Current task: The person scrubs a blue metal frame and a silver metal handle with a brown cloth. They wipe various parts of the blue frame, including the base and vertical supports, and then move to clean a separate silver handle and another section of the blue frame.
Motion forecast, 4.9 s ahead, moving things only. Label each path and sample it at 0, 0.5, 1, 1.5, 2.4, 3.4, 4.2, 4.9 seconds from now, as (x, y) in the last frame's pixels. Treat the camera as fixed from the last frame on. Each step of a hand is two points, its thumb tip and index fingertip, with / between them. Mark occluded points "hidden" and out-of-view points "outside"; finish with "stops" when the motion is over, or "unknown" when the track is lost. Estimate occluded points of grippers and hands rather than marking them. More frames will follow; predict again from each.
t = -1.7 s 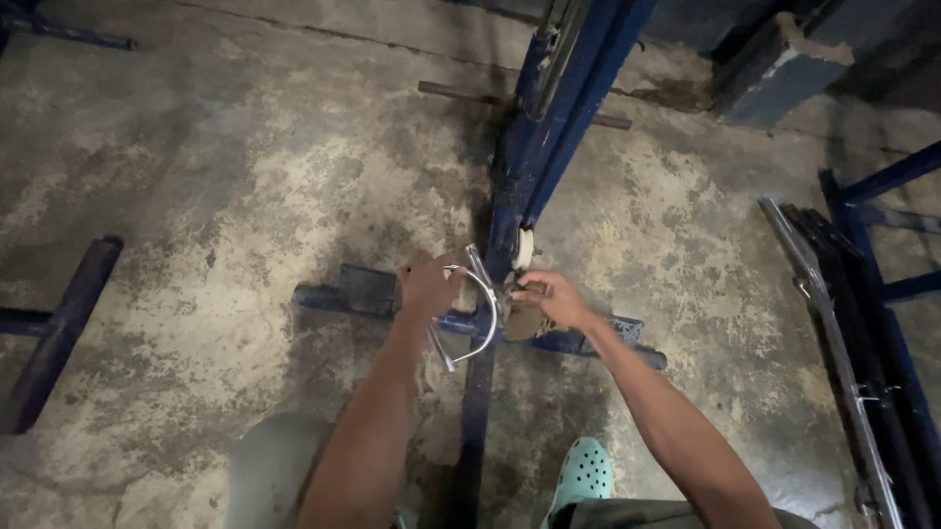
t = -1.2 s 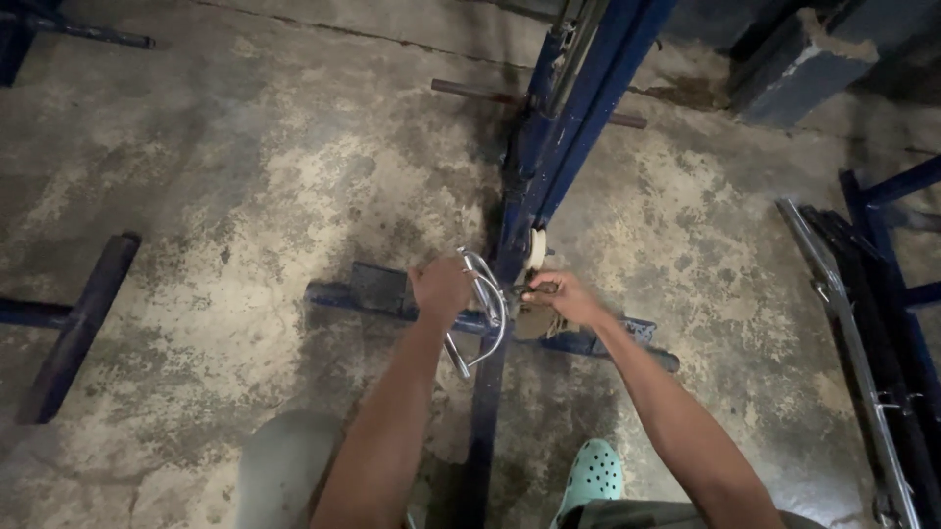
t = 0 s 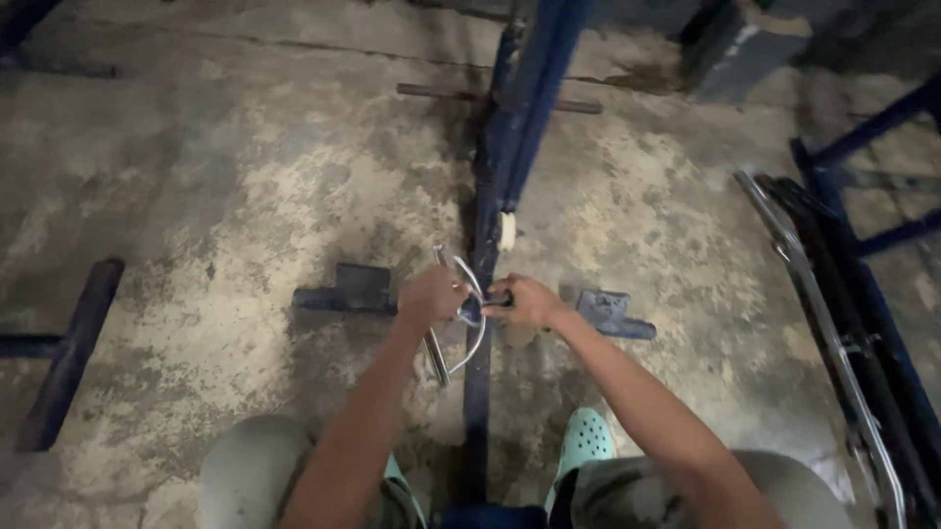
silver metal double-grip handle: (459, 313) (589, 246) outside (840, 448) (872, 428) (866, 402) (919, 468) (919, 468)
brown cloth: (516, 328) (599, 312) (888, 445) (810, 509) (833, 463) (822, 430) (701, 428) (588, 480)
left hand: (465, 290)/(455, 291) (544, 226)/(525, 227) (817, 284)/(781, 290) (786, 411)/(800, 411) (802, 419)/(825, 403) (805, 408)/(815, 376) (717, 416)/(700, 394) (611, 462)/(607, 436)
right hand: (484, 316)/(491, 292) (584, 254)/(596, 256) outside/(935, 377) (826, 472)/(823, 465) (858, 455)/(855, 454) (835, 427)/(870, 436) (712, 435)/(727, 409) (602, 457)/(592, 459)

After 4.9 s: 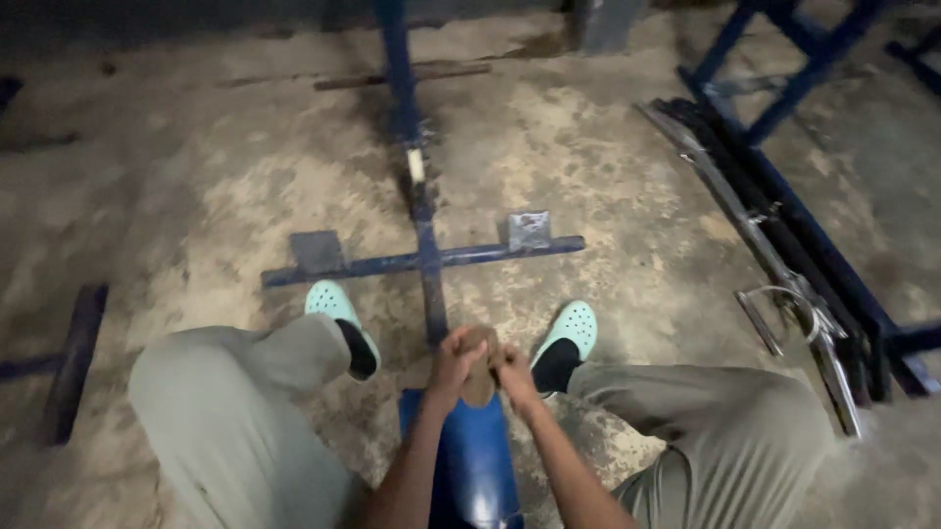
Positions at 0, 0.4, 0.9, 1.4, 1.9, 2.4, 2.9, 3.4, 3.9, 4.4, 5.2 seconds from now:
brown cloth: (479, 370) (471, 293) (459, 259) (430, 235) (458, 259) (470, 342) (470, 337) (461, 325) (455, 328) (448, 281) (435, 266)
left hand: (486, 345)/(483, 328) (466, 284)/(460, 277) (454, 258)/(449, 253) (427, 242)/(426, 221) (439, 240)/(437, 243) (437, 292)/(436, 260) (435, 304)/(443, 279) (443, 353)/(439, 330) (439, 325)/(442, 312) (443, 300)/(435, 284) (430, 294)/(425, 283)
right hand: (492, 351)/(487, 357) (479, 315)/(475, 298) (478, 253)/(470, 248) (446, 253)/(443, 242) (464, 258)/(454, 250) (480, 333)/(465, 329) (484, 328)/(493, 314) (469, 327)/(472, 318) (461, 334)/(462, 328) (457, 278)/(459, 269) (440, 282)/(435, 256)

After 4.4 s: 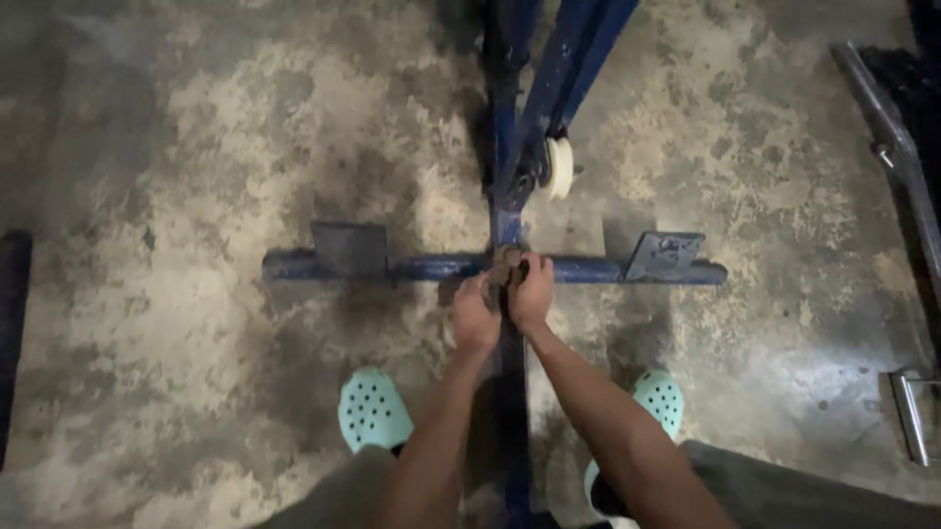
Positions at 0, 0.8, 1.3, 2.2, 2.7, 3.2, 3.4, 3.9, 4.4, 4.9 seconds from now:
brown cloth: (504, 272) (488, 238) (481, 254) (443, 259) (525, 258) (543, 262) (528, 268) (575, 255) (364, 235) (334, 225)
left hand: (492, 301)/(485, 272) (476, 285)/(471, 266) (442, 288)/(430, 268) (426, 283)/(415, 273) (507, 286)/(496, 258) (513, 295)/(510, 265) (512, 293)/(505, 265) (493, 276)/(486, 256) (359, 267)/(360, 264) (321, 264)/(326, 260)
right hand: (517, 270)/(522, 258) (489, 262)/(493, 225) (470, 276)/(467, 242) (456, 277)/(443, 261) (539, 274)/(528, 253) (551, 273)/(544, 258) (533, 277)/(530, 255) (582, 247)/(587, 246) (387, 246)/(359, 230) (355, 235)/(329, 225)

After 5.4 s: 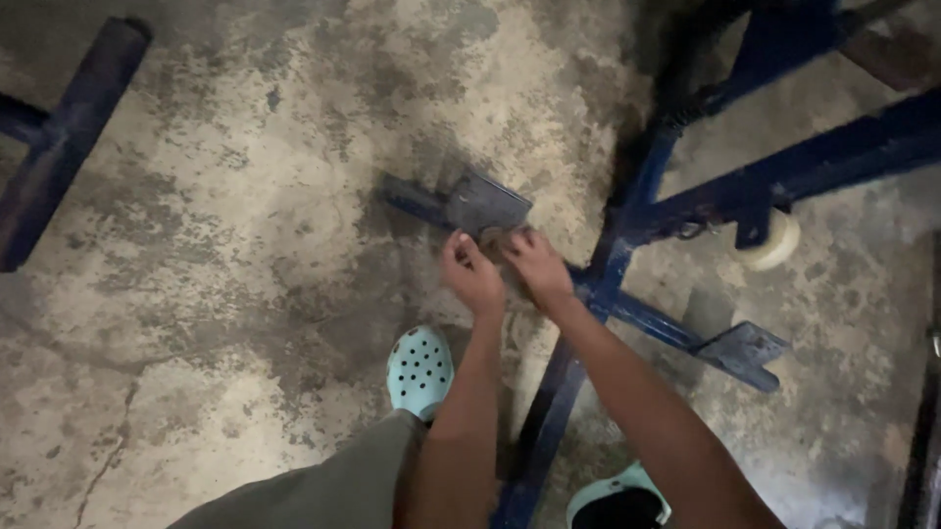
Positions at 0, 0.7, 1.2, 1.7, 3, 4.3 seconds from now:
brown cloth: (500, 245) (667, 346) (718, 342) (705, 350) (653, 361) (543, 195)
left hand: (462, 236)/(457, 232) (615, 339)/(624, 327) (674, 354)/(689, 335) (667, 343)/(686, 323) (686, 327)/(670, 316) (547, 181)/(521, 178)
right hand: (518, 265)/(503, 250) (669, 357)/(680, 344) (704, 342)/(726, 339) (692, 354)/(715, 349) (671, 340)/(668, 331) (540, 211)/(543, 200)

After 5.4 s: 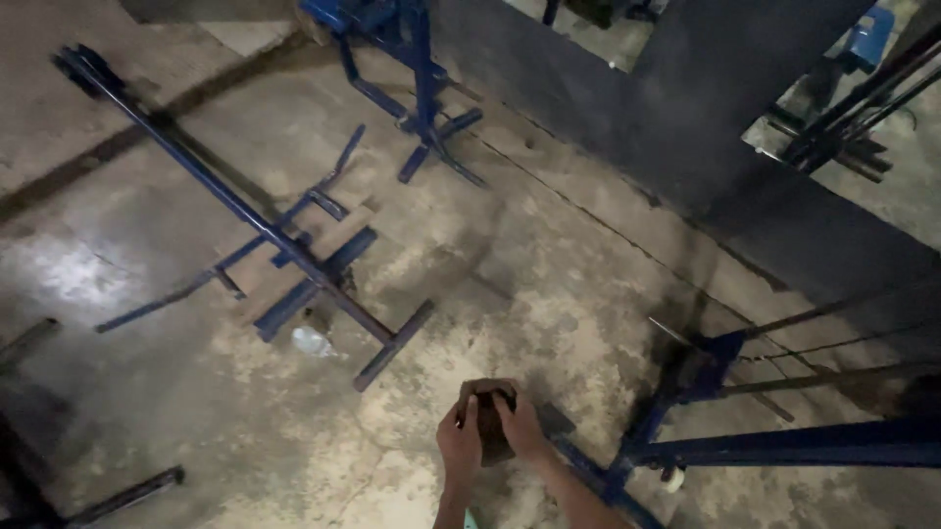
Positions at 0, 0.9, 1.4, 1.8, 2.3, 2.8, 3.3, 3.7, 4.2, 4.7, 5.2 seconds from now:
brown cloth: (490, 416) (554, 320) (627, 248) (653, 238) (755, 235) (905, 197) outside outside outside outside outside
left hand: (471, 395)/(472, 409) (563, 296)/(545, 305) (636, 238)/(609, 249) (670, 232)/(645, 235) (780, 225)/(753, 239) outside/(923, 193) outside outside outside outside outside
right hand: (496, 390)/(495, 381) (577, 308)/(574, 310) (641, 230)/(641, 246) (665, 226)/(663, 246) (767, 229)/(779, 249) (881, 214)/(890, 234) outside outside outside outside outside

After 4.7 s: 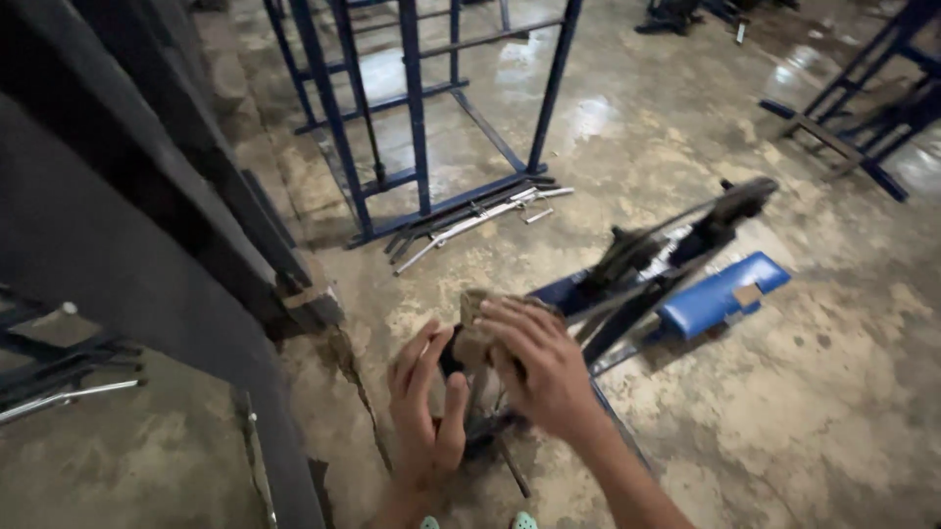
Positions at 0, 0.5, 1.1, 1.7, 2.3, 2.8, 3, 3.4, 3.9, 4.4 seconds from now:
brown cloth: (485, 329) (538, 319) (552, 306) (553, 326) (649, 271) (663, 293) (669, 292) (616, 328) (634, 330) (651, 287)
left hand: (457, 371)/(448, 331) (492, 362)/(474, 314) (546, 392)/(538, 367) (543, 404)/(533, 386) (661, 386)/(649, 336) (651, 366)/(639, 326) (631, 365)/(618, 329) (648, 356)/(628, 332) (662, 360)/(641, 348) (679, 337)/(657, 301)
right hand: (500, 348)/(486, 320) (534, 344)/(539, 318) (549, 320)/(563, 312) (553, 327)/(554, 327) (639, 288)/(633, 270) (660, 303)/(667, 288) (660, 296)/(671, 287) (604, 338)/(622, 319) (635, 333)/(632, 328) (660, 289)/(656, 265)

